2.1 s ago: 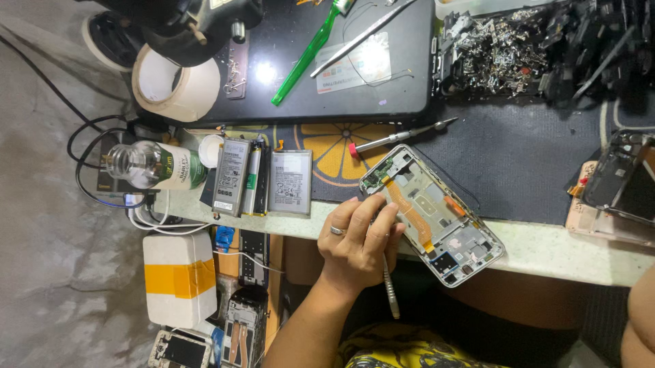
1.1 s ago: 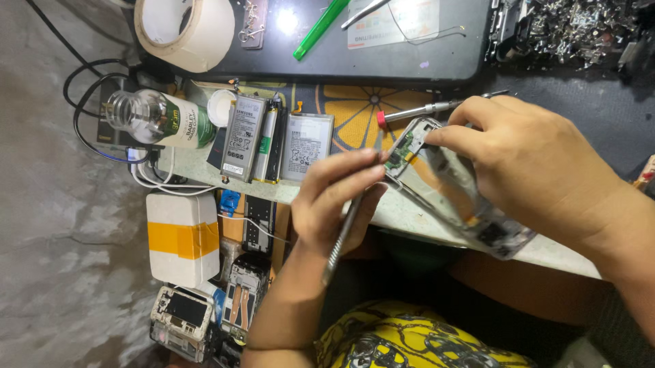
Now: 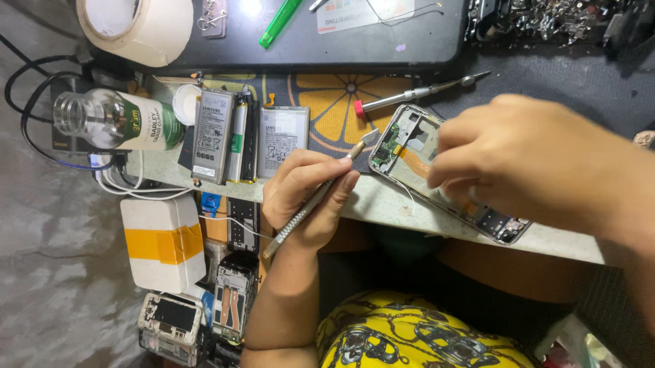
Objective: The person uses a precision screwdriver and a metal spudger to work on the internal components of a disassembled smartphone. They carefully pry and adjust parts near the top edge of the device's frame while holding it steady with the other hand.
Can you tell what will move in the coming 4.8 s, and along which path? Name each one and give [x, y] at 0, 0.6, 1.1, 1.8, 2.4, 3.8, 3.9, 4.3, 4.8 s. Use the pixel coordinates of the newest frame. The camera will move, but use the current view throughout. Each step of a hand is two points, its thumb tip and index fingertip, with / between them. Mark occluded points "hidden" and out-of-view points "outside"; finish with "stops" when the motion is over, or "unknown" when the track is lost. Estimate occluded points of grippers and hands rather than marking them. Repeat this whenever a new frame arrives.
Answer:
disassembled smartphone frame with orange flex cable: [440, 174] [434, 171] [434, 171] [442, 172] [443, 172] [420, 169] [413, 167] stops
metal spudger with knurled handle: [317, 198] [322, 196] [320, 189] [311, 134] [325, 235] [450, 304] [438, 302] [433, 297] [428, 294]
left hand: [357, 170]/[343, 157] [360, 168]/[346, 158] [349, 156]/[339, 145] [327, 152]/[322, 135] [371, 244]/[372, 224] [470, 263]/[446, 249] [458, 255]/[435, 247] [445, 240]/[428, 246] [441, 238]/[422, 246]
right hand: [455, 187]/[440, 181] [453, 186]/[464, 171] [562, 36]/[575, 22] [482, 206]/[476, 200] [475, 206]/[476, 199] [445, 203]/[443, 186] [438, 203]/[438, 186] [432, 205]/[433, 184] [436, 206]/[432, 187]

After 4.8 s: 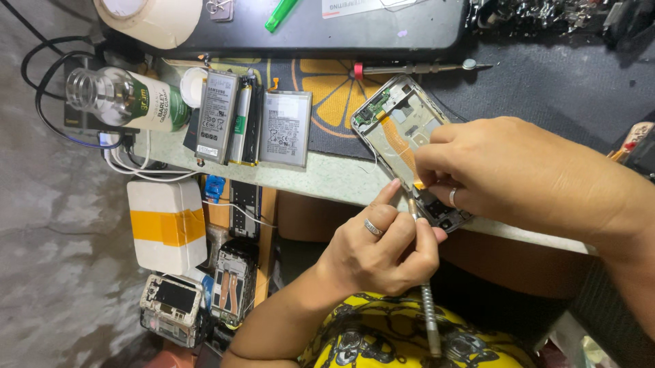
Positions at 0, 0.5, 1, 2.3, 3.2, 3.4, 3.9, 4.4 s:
disassembled smartphone frame with orange flex cable: [411, 151] [412, 140] [399, 134] [405, 139] [414, 136] [418, 136] [418, 135] [427, 135]
metal spudger with knurled handle: [425, 276] [414, 272] [396, 265] [333, 197] outside outside stops
precision screwdriver with red cap: [421, 68] [421, 68] [421, 68] [421, 68] [421, 68] [445, 66] [434, 34] outside
left hand: [441, 224]/[422, 230] [430, 221]/[419, 229] [430, 228]/[410, 226] [349, 143]/[337, 135] [392, 2]/outside [395, 79]/[409, 51] [390, 51]/[409, 43] [395, 50]/[406, 35]
right hand: [438, 193]/[435, 175] [407, 190]/[413, 167] [421, 174]/[417, 163] [418, 173]/[417, 151] [438, 187]/[429, 171] [437, 186]/[432, 171] [438, 183]/[427, 164] [440, 188]/[433, 174]

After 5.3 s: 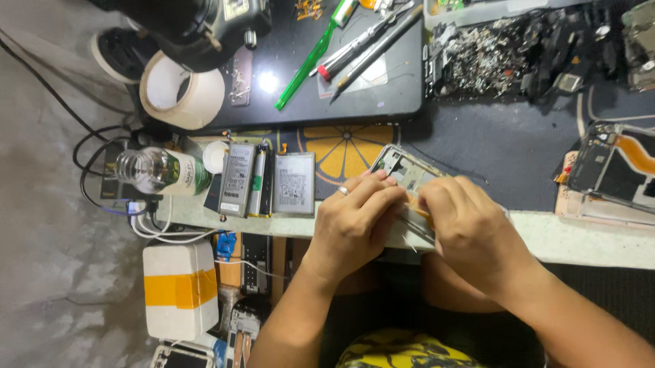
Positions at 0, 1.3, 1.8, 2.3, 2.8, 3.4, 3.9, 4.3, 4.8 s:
disassembled smartphone frame with orange flex cable: [413, 192] [421, 193] [421, 193] [429, 191] [428, 190] [430, 198] [422, 191] [431, 207] [438, 207]
left hand: [401, 201]/[399, 191] [395, 190]/[400, 181] [394, 191]/[401, 181] [407, 182]/[403, 174] [409, 179]/[406, 173] [416, 175]/[406, 169] [390, 231]/[412, 208] [405, 239]/[412, 211] [447, 239]/[437, 225]
right hand: [436, 212]/[428, 200] [430, 207]/[434, 197] [431, 198]/[440, 188] [438, 187]/[450, 181] [446, 184]/[452, 183] [443, 186]/[455, 187] [440, 197]/[428, 183] [453, 204]/[425, 184] [453, 201]/[426, 184]

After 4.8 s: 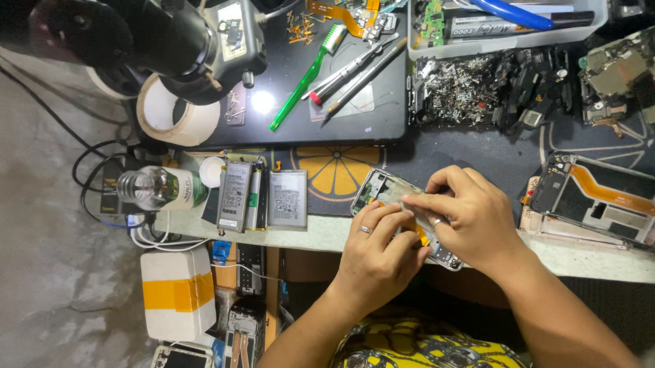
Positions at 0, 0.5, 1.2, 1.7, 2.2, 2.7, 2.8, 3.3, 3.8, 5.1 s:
disassembled smartphone frame with orange flex cable: [418, 221] [417, 222] [410, 220] [398, 223] [396, 215] [394, 210] [394, 210] [396, 210] [398, 213] [394, 215]
left hand: [426, 250]/[416, 238] [418, 243]/[414, 239] [398, 235]/[397, 232] [401, 246]/[396, 240] [414, 255]/[400, 236] [400, 240]/[401, 222] [400, 239]/[401, 222] [394, 237]/[398, 221] [400, 232]/[397, 219] [364, 213]/[362, 216]
right hand: [431, 214]/[406, 199] [429, 213]/[406, 198] [426, 217]/[407, 198] [420, 230]/[399, 218] [419, 238]/[409, 224] [416, 233]/[407, 222] [417, 233]/[407, 221] [417, 230]/[407, 221] [411, 231]/[412, 223] [413, 234]/[413, 228]

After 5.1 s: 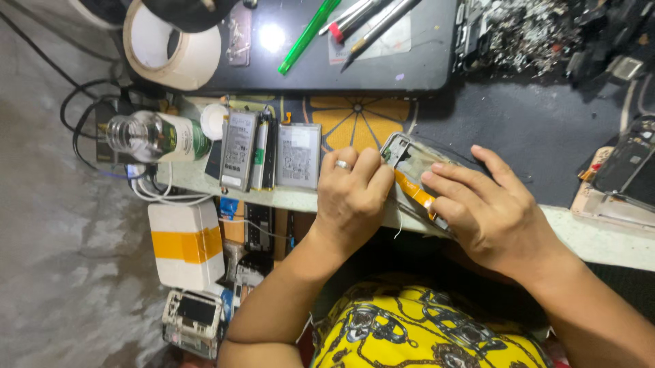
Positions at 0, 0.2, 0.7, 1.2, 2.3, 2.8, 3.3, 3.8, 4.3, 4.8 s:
disassembled smartphone frame with orange flex cable: [422, 184] [421, 185] [419, 189] [419, 187] [416, 183] [413, 185] [409, 184] [403, 182] [402, 187] [401, 188]
metal spudger with knurled handle: [383, 26] [383, 26] [383, 26] [383, 26] outside [298, 116] [346, 191] [319, 195] [305, 226] [339, 250]
left hand: [386, 178]/[384, 182] [385, 177]/[387, 173] [365, 175]/[375, 174] [366, 176]/[375, 173] [382, 11]/[383, 9] [330, 112]/[315, 100] [361, 163]/[358, 154] [348, 175]/[339, 164] [346, 195]/[331, 188] [361, 209]/[356, 209]
right hand: [442, 207]/[443, 202] [445, 204]/[452, 201] [440, 202]/[448, 200] [440, 205]/[445, 206] [442, 204]/[442, 201] [426, 212]/[427, 194] [419, 222]/[412, 205] [427, 216]/[404, 199] [424, 222]/[408, 200] [429, 210]/[406, 197]

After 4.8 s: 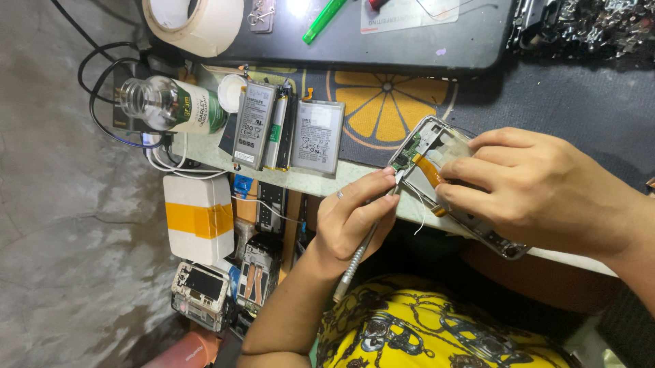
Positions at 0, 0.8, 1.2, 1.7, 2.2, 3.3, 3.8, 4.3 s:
disassembled smartphone frame with orange flex cable: [442, 176] [445, 174] [444, 173] [444, 171] [444, 172] [444, 175] [445, 172] [432, 160]
metal spudger with knurled handle: [368, 237] [370, 242] [369, 241] [387, 246] [390, 242] [388, 242] [384, 239] [373, 237]
left hand: [395, 195]/[392, 194] [398, 194]/[392, 193] [397, 193]/[394, 192] [410, 192]/[402, 197] [412, 191]/[400, 196] [408, 190]/[397, 200] [407, 189]/[397, 194] [400, 189]/[395, 192]
right hand: [473, 202]/[448, 186] [478, 204]/[446, 183] [475, 206]/[450, 185] [478, 204]/[445, 181] [467, 201]/[446, 180] [482, 203]/[442, 179] [473, 203]/[438, 178] [433, 210]/[422, 188]

